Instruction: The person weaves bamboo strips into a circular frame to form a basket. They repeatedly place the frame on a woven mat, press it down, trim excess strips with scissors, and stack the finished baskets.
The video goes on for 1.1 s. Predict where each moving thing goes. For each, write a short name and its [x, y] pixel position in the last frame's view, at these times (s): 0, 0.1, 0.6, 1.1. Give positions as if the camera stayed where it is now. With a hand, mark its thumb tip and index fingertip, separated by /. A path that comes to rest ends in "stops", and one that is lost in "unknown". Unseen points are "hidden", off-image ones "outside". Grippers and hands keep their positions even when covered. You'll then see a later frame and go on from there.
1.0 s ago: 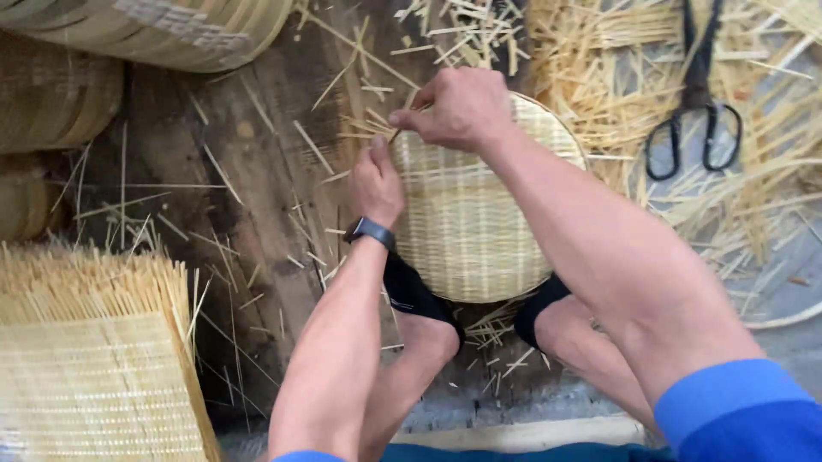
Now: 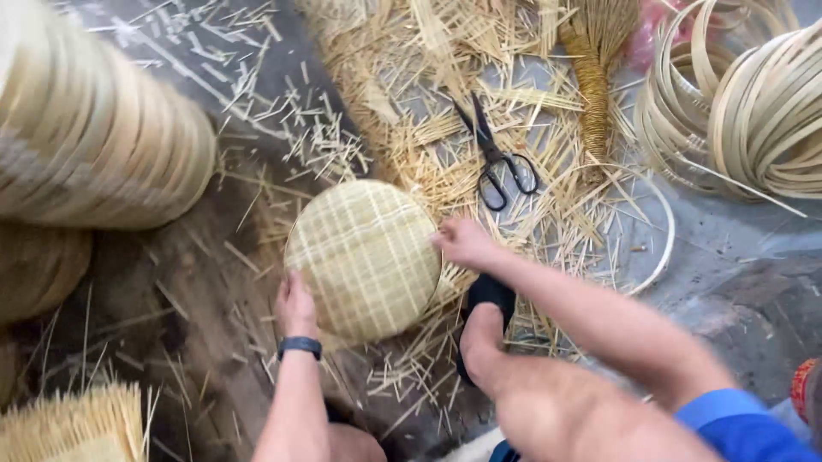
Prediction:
round woven bamboo basket on a wooden mold: [363, 261] [366, 256] [386, 243] [354, 263]
left hand: [296, 273]/[290, 276] [293, 263]/[295, 264] [273, 260]/[296, 265] [377, 271]/[313, 279]
right hand: [433, 239]/[442, 238] [424, 228]/[438, 230] [462, 179]/[442, 189] [373, 249]/[352, 205]

